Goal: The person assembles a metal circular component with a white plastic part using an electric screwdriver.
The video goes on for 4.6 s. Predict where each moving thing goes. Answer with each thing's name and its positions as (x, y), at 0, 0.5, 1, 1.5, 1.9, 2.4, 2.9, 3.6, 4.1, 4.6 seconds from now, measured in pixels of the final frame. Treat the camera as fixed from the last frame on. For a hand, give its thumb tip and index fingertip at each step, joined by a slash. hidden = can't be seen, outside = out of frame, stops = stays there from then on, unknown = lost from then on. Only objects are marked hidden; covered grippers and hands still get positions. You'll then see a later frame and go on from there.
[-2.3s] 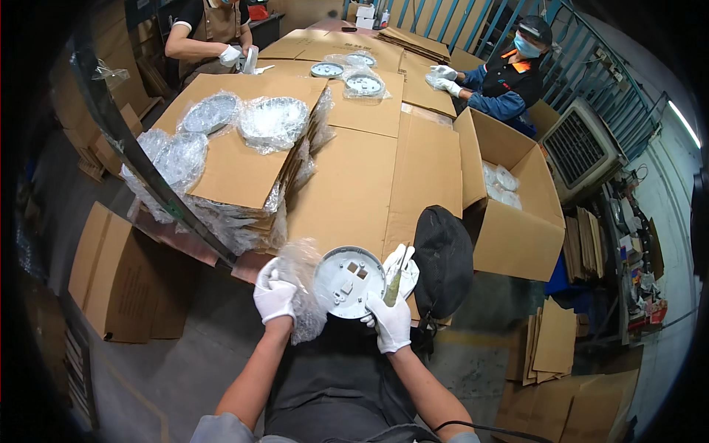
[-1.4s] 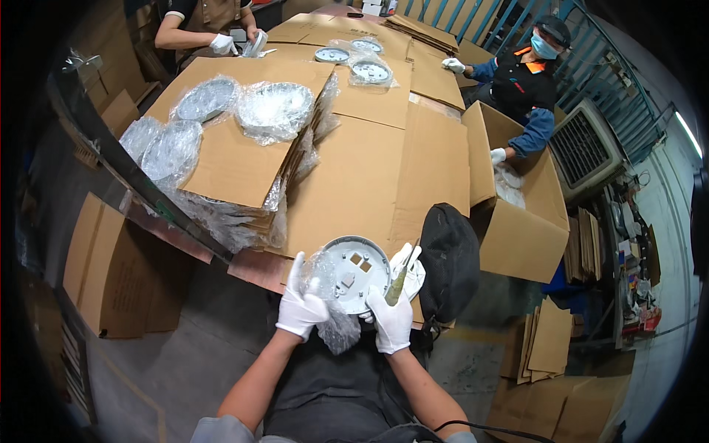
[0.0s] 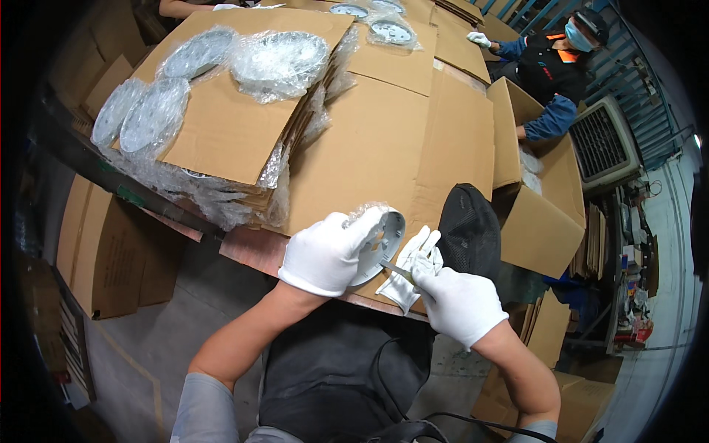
round metal plate with bubble wrap: (373, 244) (360, 246) (355, 244) (385, 268) (391, 273) (393, 272) (394, 271) (397, 278) (395, 272) (409, 272)
flat metal tool with olive handle: (403, 274) (396, 284) (397, 282) (465, 272) (465, 271) (468, 249) (476, 231) (479, 231) (476, 275) (454, 304)
black mesh pouch: (470, 233) (470, 233) (470, 233) (470, 233) (470, 233) (478, 224) (477, 202) (475, 196) (472, 231) (473, 239)
left hand: (356, 243)/(380, 212) (330, 242)/(348, 202) (325, 235)/(329, 197) (355, 258)/(356, 223) (370, 265)/(369, 231) (370, 265)/(372, 232) (366, 257)/(371, 231) (366, 262)/(374, 242) (364, 253)/(372, 235) (373, 259)/(386, 227)
right hand: (430, 291)/(427, 287) (412, 309)/(408, 292) (407, 303)/(408, 287) (452, 289)/(470, 268) (453, 286)/(479, 267) (468, 262)/(486, 236) (485, 245)/(494, 218) (489, 238)/(493, 219) (479, 283)/(489, 261) (456, 326)/(467, 296)

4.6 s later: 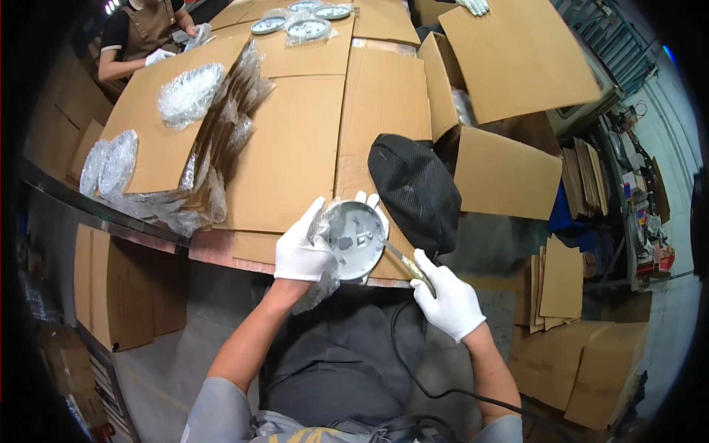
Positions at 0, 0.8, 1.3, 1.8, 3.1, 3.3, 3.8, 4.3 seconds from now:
round metal plate with bubble wrap: (351, 240) (346, 229) (339, 231) (342, 227) (346, 230) (347, 229) (338, 228) (342, 225)
flat metal tool with olive handle: (408, 264) (384, 260) (386, 258) (381, 263) (386, 263) (385, 260) stops
left hand: (311, 234)/(316, 202) (320, 226)/(334, 195) (305, 222)/(316, 195) (322, 213)/(335, 192) (314, 228)/(330, 197) (329, 223)/(343, 195) (307, 212)/(318, 192) (322, 211)/(339, 189)
right hand: (416, 287)/(420, 253) (402, 275)/(396, 260) (400, 277)/(398, 258) (399, 278)/(392, 260) (403, 278)/(401, 261) (400, 275)/(399, 260) (395, 281)/(391, 262) (396, 270)/(392, 258)

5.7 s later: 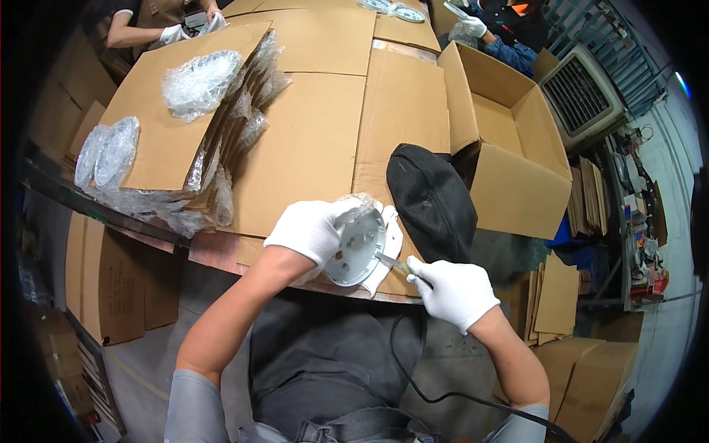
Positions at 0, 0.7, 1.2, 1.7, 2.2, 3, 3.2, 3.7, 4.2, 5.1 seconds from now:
round metal plate with bubble wrap: (354, 245) (344, 232) (354, 237) (349, 237) (350, 239) (349, 236) (347, 236) (345, 244) (345, 242) (351, 243)
flat metal tool with olive handle: (400, 267) (389, 268) (392, 273) (385, 279) (387, 279) (380, 286) (376, 287) (397, 273) (391, 271) (386, 275)
left hand: (336, 224)/(358, 205) (311, 225)/(320, 197) (322, 227)/(342, 201) (319, 223)/(335, 200) (318, 225)/(335, 202) (314, 225)/(306, 203) (323, 249)/(311, 216) (325, 224)/(351, 200) (327, 219)/(347, 202) (336, 225)/(339, 222)
right hand: (417, 277)/(416, 266) (407, 281)/(404, 269) (409, 284)/(407, 269) (400, 295)/(399, 279) (409, 293)/(407, 274) (392, 303)/(394, 286) (389, 305)/(389, 288) (415, 286)/(412, 272) (406, 284)/(408, 278) (404, 286)/(402, 277)

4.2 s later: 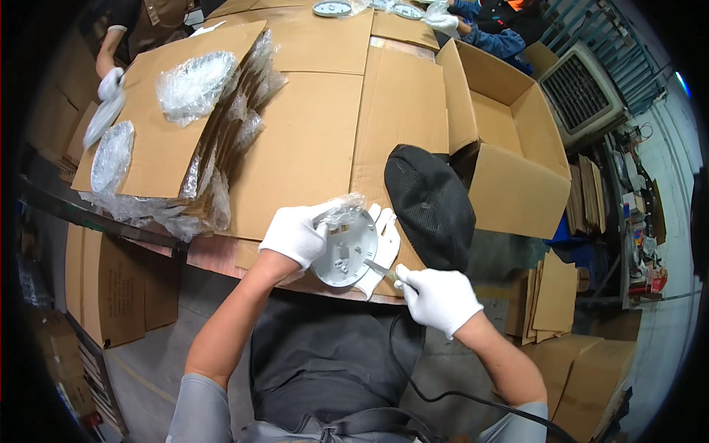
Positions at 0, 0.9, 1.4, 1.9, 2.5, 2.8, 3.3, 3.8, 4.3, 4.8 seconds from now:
flat metal tool with olive handle: (390, 275) (384, 279) (386, 283) (377, 286) (394, 268) (392, 264) (394, 263) (389, 266) (387, 267) (385, 272)
left hand: (326, 223)/(345, 206) (334, 230)/(337, 226) (328, 217)/(345, 203) (322, 245)/(312, 213) (324, 222)/(336, 209) (330, 217)/(345, 208) (329, 216)/(338, 209) (322, 213)/(336, 205) (339, 216)/(356, 206) (320, 213)/(332, 198)
right hand: (404, 287)/(406, 281) (402, 290)/(401, 281) (402, 298)/(398, 283) (386, 300)/(388, 285) (411, 281)/(408, 270) (407, 273)/(409, 271) (410, 269)/(409, 260) (405, 277)/(402, 263) (402, 276)/(403, 273) (399, 283)/(399, 269)

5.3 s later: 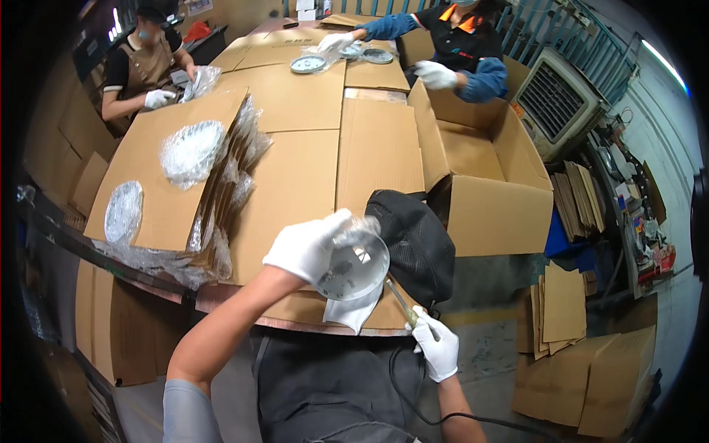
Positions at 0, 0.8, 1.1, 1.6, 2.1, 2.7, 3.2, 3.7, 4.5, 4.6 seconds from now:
round metal plate with bubble wrap: (352, 264) (381, 134) stops
flat metal tool with olive handle: (408, 311) (414, 321) (418, 314) (421, 308) (441, 293) (428, 287) (384, 340) (409, 317) (429, 295) (405, 297)
round metal plate with bubble wrap: (192, 151) (192, 151) (192, 151) (192, 149) (320, 249) (363, 308) (338, 296) (344, 314) (341, 318) (342, 323)
left hand: (333, 246)/(348, 213) (366, 140)/(338, 115) (358, 127)/(335, 112) (232, 161)/(213, 141) (303, 290)/(298, 291) (342, 320)/(345, 315) (328, 307)/(317, 283) (325, 320)/(317, 292) (322, 312)/(332, 299) (323, 312)/(332, 298)
right hand: (419, 325)/(418, 310) (423, 337)/(422, 324) (426, 328)/(427, 314) (431, 322)/(430, 309) (420, 302)/(417, 297) (399, 302)/(400, 295) (365, 353)/(357, 347) (393, 326)/(390, 328) (405, 311)/(396, 289) (380, 319)/(376, 292)

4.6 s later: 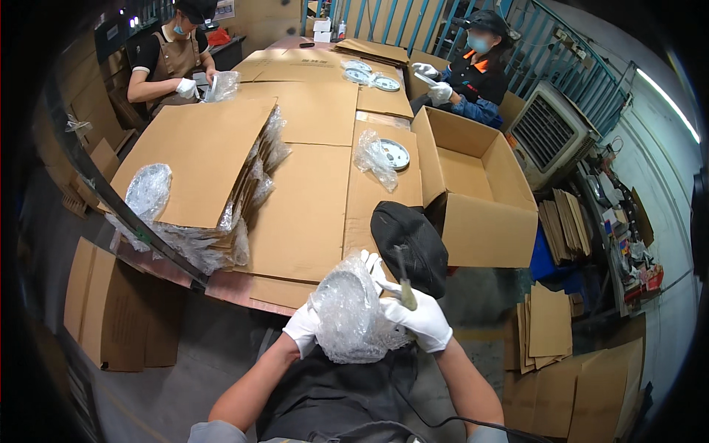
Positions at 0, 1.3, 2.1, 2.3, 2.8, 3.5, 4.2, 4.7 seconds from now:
flat metal tool with olive handle: (407, 290) (388, 303) (404, 299) (386, 317) (411, 323) (384, 319) stops
round metal plate with bubble wrap: (350, 310) (343, 292) (358, 291) (334, 289) (328, 288) (344, 297) (348, 297) (341, 293)
left hand: (330, 305)/(337, 295) (315, 296)/(325, 298) (341, 309)/(340, 300) (316, 298)/(321, 299) (305, 284)/(302, 283) (310, 296)/(323, 268) (325, 296)/(336, 272) (314, 286)/(325, 261)
right hand: (385, 307)/(381, 287) (368, 317)/(372, 307) (378, 309)/(382, 305) (366, 327)/(366, 326) (396, 335)/(394, 324) (400, 333)/(393, 314) (401, 334)/(392, 317) (397, 334)/(390, 320)

